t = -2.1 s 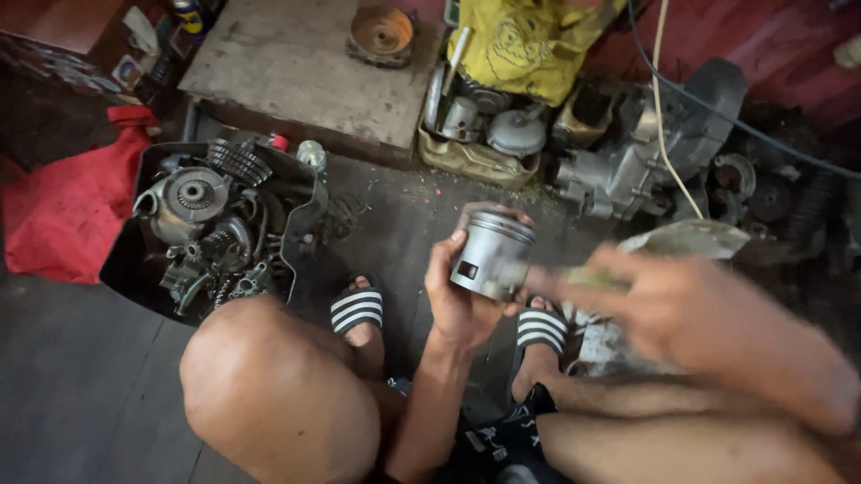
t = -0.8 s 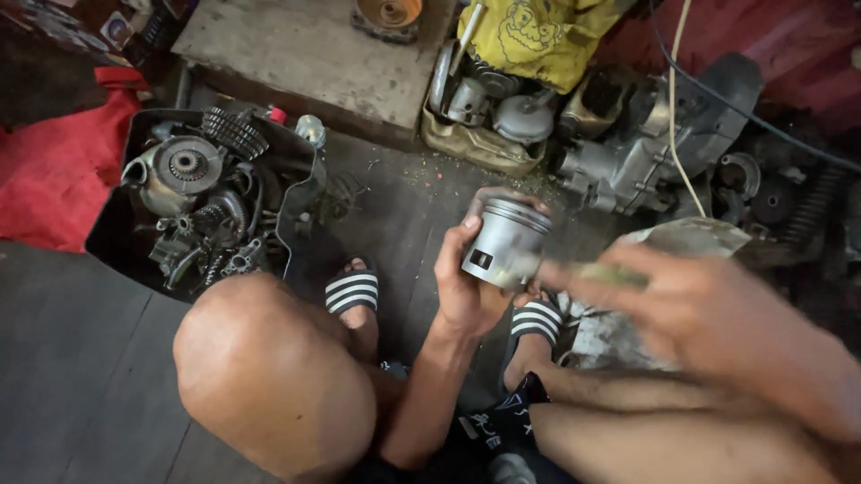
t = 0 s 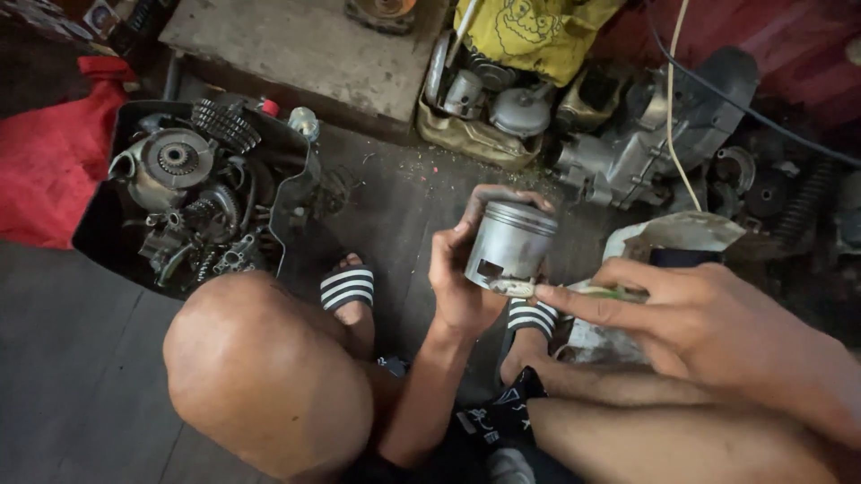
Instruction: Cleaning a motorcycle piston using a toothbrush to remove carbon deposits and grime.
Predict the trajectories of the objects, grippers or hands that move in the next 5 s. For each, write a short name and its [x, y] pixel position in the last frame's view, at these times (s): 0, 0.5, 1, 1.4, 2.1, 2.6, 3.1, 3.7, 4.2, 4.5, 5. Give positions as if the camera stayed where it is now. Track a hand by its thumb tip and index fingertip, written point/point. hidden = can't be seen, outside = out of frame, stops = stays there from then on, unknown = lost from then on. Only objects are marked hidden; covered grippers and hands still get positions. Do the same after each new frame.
silver metal piston: [511, 246] [521, 250] [528, 249] [542, 248] [538, 246] [537, 240] [533, 236] [539, 234] [539, 235] [540, 235] [529, 237]
green and white toothbrush: [570, 290] [589, 279] [601, 269] [601, 281] [602, 288] [608, 275] [616, 260] [586, 287] [589, 287] [594, 286] [603, 276]
left hand: [464, 224]/[510, 195] [478, 238]/[526, 203] [496, 256]/[532, 200] [571, 302]/[541, 196] [560, 303]/[541, 188] [559, 292]/[534, 179] [557, 283]/[532, 177] [554, 298]/[534, 180] [562, 298]/[533, 180] [567, 294]/[527, 169] [558, 290]/[522, 175]
right hand: [644, 333]/[551, 298] [654, 314]/[562, 276] [663, 294]/[567, 264] [676, 327]/[570, 282] [676, 334]/[575, 291] [670, 317]/[576, 277] [672, 306]/[581, 255] [661, 333]/[565, 286] [669, 334]/[566, 286] [666, 324]/[570, 290] [672, 315]/[577, 275]

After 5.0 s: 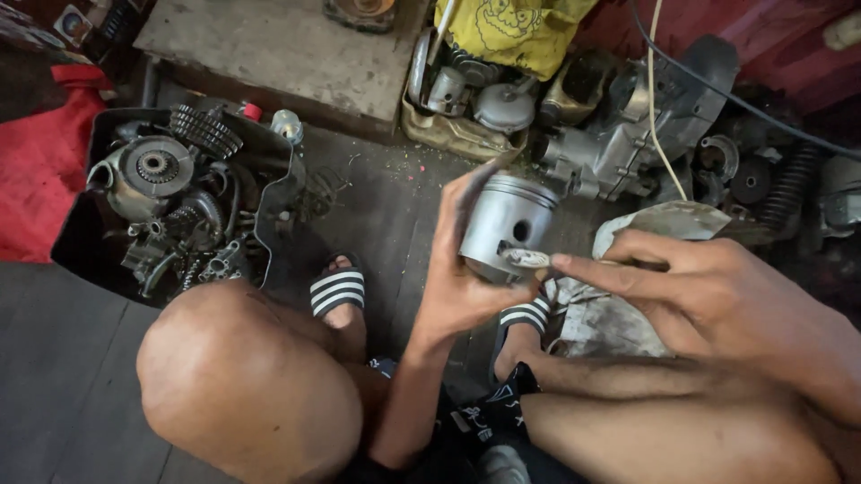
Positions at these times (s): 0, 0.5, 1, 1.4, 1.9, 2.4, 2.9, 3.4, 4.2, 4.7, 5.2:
green and white toothbrush: [584, 265] [588, 273] [593, 252] [592, 253] [606, 224] [598, 236] [600, 239] [584, 259] [573, 264] stops
left hand: [540, 281]/[498, 166] [536, 283]/[502, 160] [558, 276]/[517, 162] [555, 272]/[518, 168] [557, 278]/[501, 153] [551, 281]/[512, 175] [549, 279]/[512, 177] [546, 278]/[506, 166] [553, 278]/[487, 153] [542, 278]/[501, 165] [539, 281]/[504, 172]
right hand: [655, 301]/[558, 265] [655, 309]/[560, 277] [663, 275]/[559, 243] [648, 279]/[555, 249] [669, 279]/[583, 222] [667, 289]/[572, 232] [663, 277]/[571, 232] [657, 292]/[552, 254] [647, 287]/[544, 257] [654, 307]/[546, 270] [648, 313]/[545, 271]

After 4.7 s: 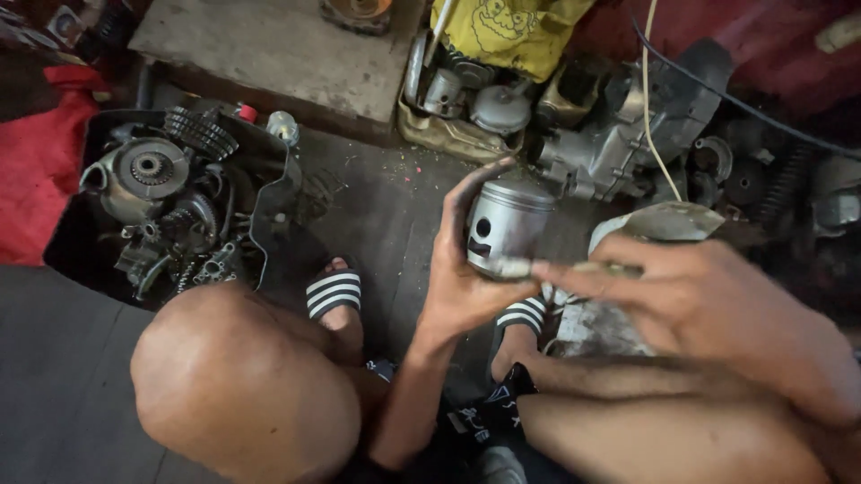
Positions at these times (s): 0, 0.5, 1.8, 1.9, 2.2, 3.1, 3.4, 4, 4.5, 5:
green and white toothbrush: [566, 269] [566, 266] [587, 257] [596, 252] [579, 265] [599, 227] [597, 219] [579, 257] [581, 256] [574, 263]
left hand: [538, 280]/[496, 166] [535, 283]/[499, 173] [544, 276]/[498, 164] [543, 268]/[490, 169] [536, 272]/[484, 177] [533, 256]/[484, 180] [538, 258]/[489, 180] [536, 261]/[491, 179] [533, 272]/[495, 167] [470, 232]/[497, 159]
right hand: [649, 307]/[541, 271] [643, 314]/[540, 272] [674, 287]/[570, 246] [666, 277]/[571, 250] [654, 312]/[554, 261] [661, 267]/[567, 214] [663, 272]/[573, 213] [644, 303]/[549, 251] [650, 304]/[553, 246] [648, 302]/[541, 257]

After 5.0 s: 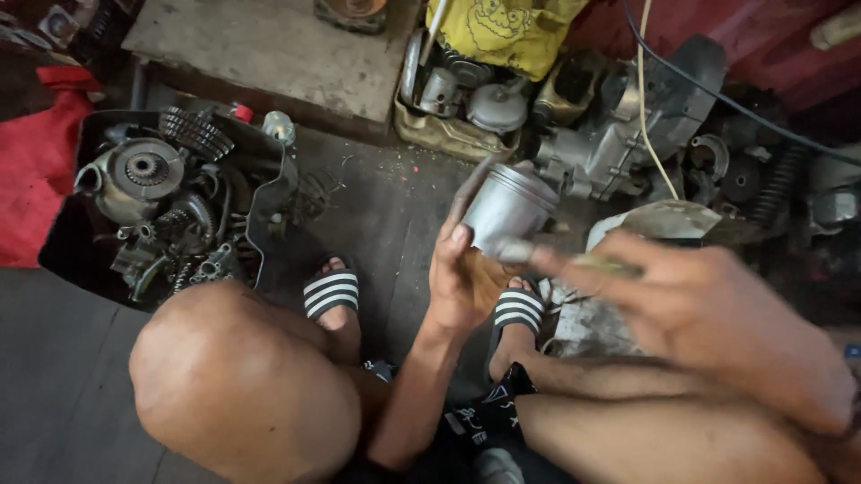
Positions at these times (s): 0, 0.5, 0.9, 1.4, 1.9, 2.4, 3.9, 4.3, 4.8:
green and white toothbrush: [569, 259] [567, 251] [586, 216] [590, 212] [609, 229] [599, 235] [561, 250] [567, 249] [574, 235]
left hand: [466, 230]/[493, 157] [457, 221]/[510, 194] [451, 214]/[512, 191] [466, 219]/[491, 162] [475, 229]/[506, 164] [465, 224]/[527, 211] [469, 228]/[502, 168] [476, 230]/[492, 160] [467, 225]/[487, 156]
right hand: [642, 298]/[537, 254] [625, 284]/[538, 246] [652, 260]/[561, 206] [652, 256]/[568, 202] [657, 239]/[571, 213] [662, 255]/[558, 219] [633, 270]/[533, 241] [636, 277]/[539, 240] [641, 267]/[538, 228]

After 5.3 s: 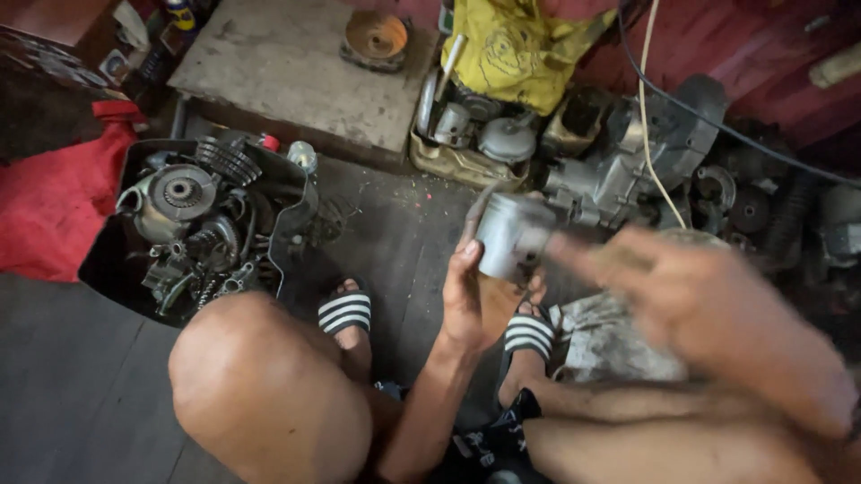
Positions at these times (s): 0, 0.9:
green and white toothbrush: [587, 250] [573, 273]
right hand: [643, 282]/[552, 236] [640, 285]/[537, 270]

